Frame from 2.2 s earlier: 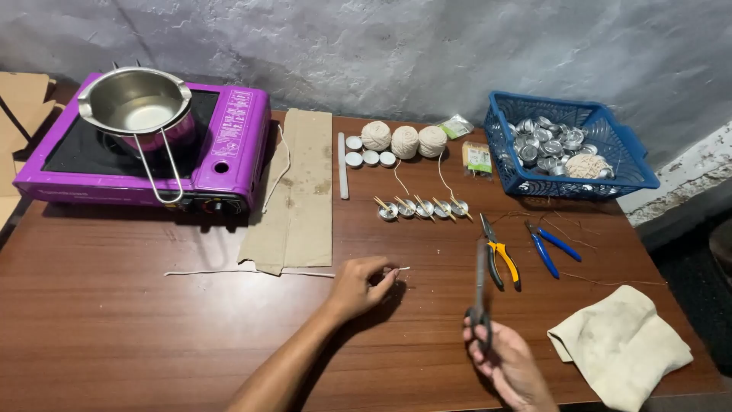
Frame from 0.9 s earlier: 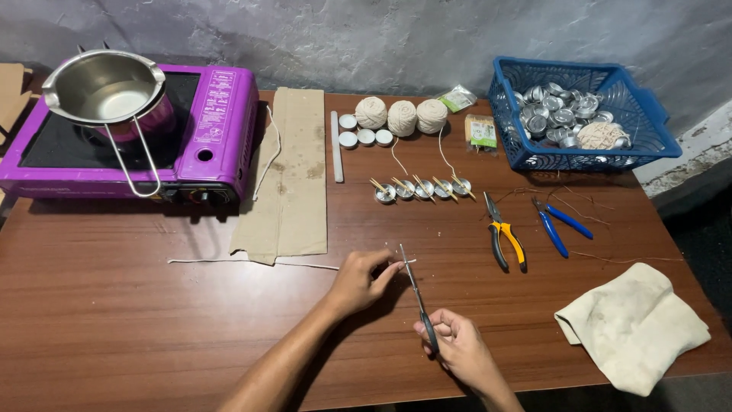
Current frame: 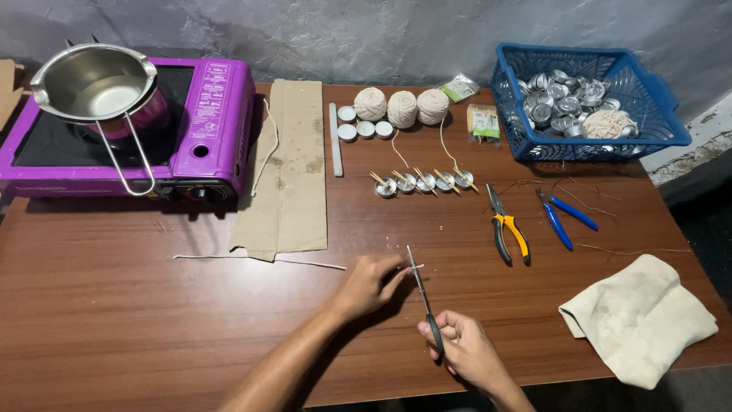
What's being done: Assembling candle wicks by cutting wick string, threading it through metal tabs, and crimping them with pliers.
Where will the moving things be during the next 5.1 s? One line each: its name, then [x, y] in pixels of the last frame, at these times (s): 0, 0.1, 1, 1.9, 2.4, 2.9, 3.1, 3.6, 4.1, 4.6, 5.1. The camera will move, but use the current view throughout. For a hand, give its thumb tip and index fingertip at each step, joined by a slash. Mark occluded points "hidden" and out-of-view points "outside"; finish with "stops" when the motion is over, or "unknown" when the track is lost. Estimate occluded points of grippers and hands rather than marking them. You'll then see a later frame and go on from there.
black-handled scissors: [426, 302] [425, 301] [427, 302] [425, 302] [471, 273] [548, 253] [544, 249] [538, 245] hidden hidden hidden
long white wick string: [297, 262] [298, 262] [302, 265] [299, 266] [272, 263] [194, 263] stops
left hand: [409, 270]/[409, 274] [411, 271]/[408, 276] [415, 278]/[406, 283] [412, 273]/[406, 279] [386, 251]/[392, 242] [308, 202]/[308, 190] [321, 207]/[318, 190] [342, 239]/[345, 246] [340, 241]/[348, 249] [340, 235]/[350, 245] [338, 243]/[349, 245]
right hand: [419, 324]/[436, 339] [419, 324]/[436, 337] [418, 321]/[432, 342] [418, 317]/[434, 337] [488, 295]/[467, 310] [549, 277]/[564, 283] [544, 271]/[566, 275] [548, 245]/[561, 247] [509, 194]/[505, 188] [487, 157]/[474, 148] [483, 152]/[484, 125]

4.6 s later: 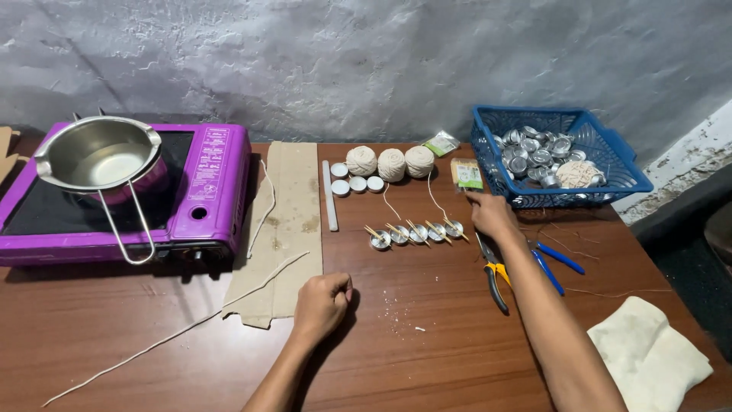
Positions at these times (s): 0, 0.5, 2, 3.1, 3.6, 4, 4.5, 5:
right hand: [473, 208]/[460, 199] [469, 204]/[468, 179] [468, 212]/[464, 191] [467, 189]/[471, 191] [466, 189]/[468, 187] [467, 190]/[471, 190] [475, 196]/[479, 199] [471, 187]/[476, 195]

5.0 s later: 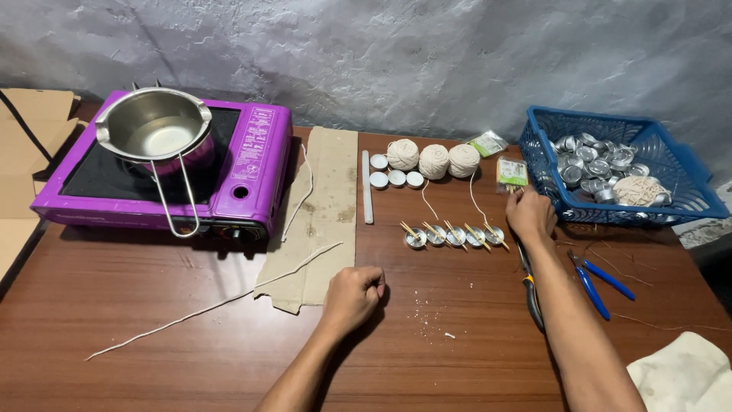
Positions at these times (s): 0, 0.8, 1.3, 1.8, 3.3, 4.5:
pair of wooden toothpicks: [511, 191] [514, 191] [461, 270] [431, 307] [427, 309] [433, 301]
left hand: [369, 286]/[378, 296] [367, 285]/[377, 296] [382, 291]/[396, 273] [416, 309]/[420, 307] [419, 310]/[418, 308] [413, 308]/[412, 311]
right hand: [516, 193]/[520, 201] [514, 204]/[518, 204] [471, 286]/[471, 280] [441, 318]/[444, 311] [436, 312]/[430, 308] [452, 338]/[461, 329]

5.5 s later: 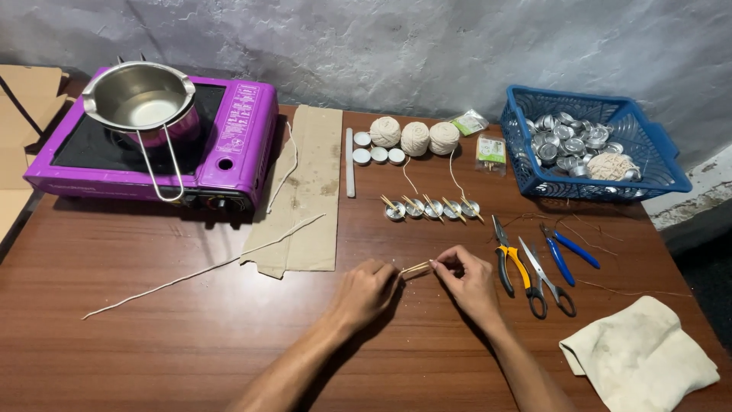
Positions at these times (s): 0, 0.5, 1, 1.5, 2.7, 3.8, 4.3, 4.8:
short white wick piece: [431, 263] [430, 265] [429, 267] [423, 269] [415, 273] [413, 280] stops
right hand: [437, 267]/[439, 263] [435, 268]/[437, 264] [432, 266]/[429, 264] [425, 273]/[425, 269] [420, 276]/[416, 273] [416, 281]/[410, 278] stops

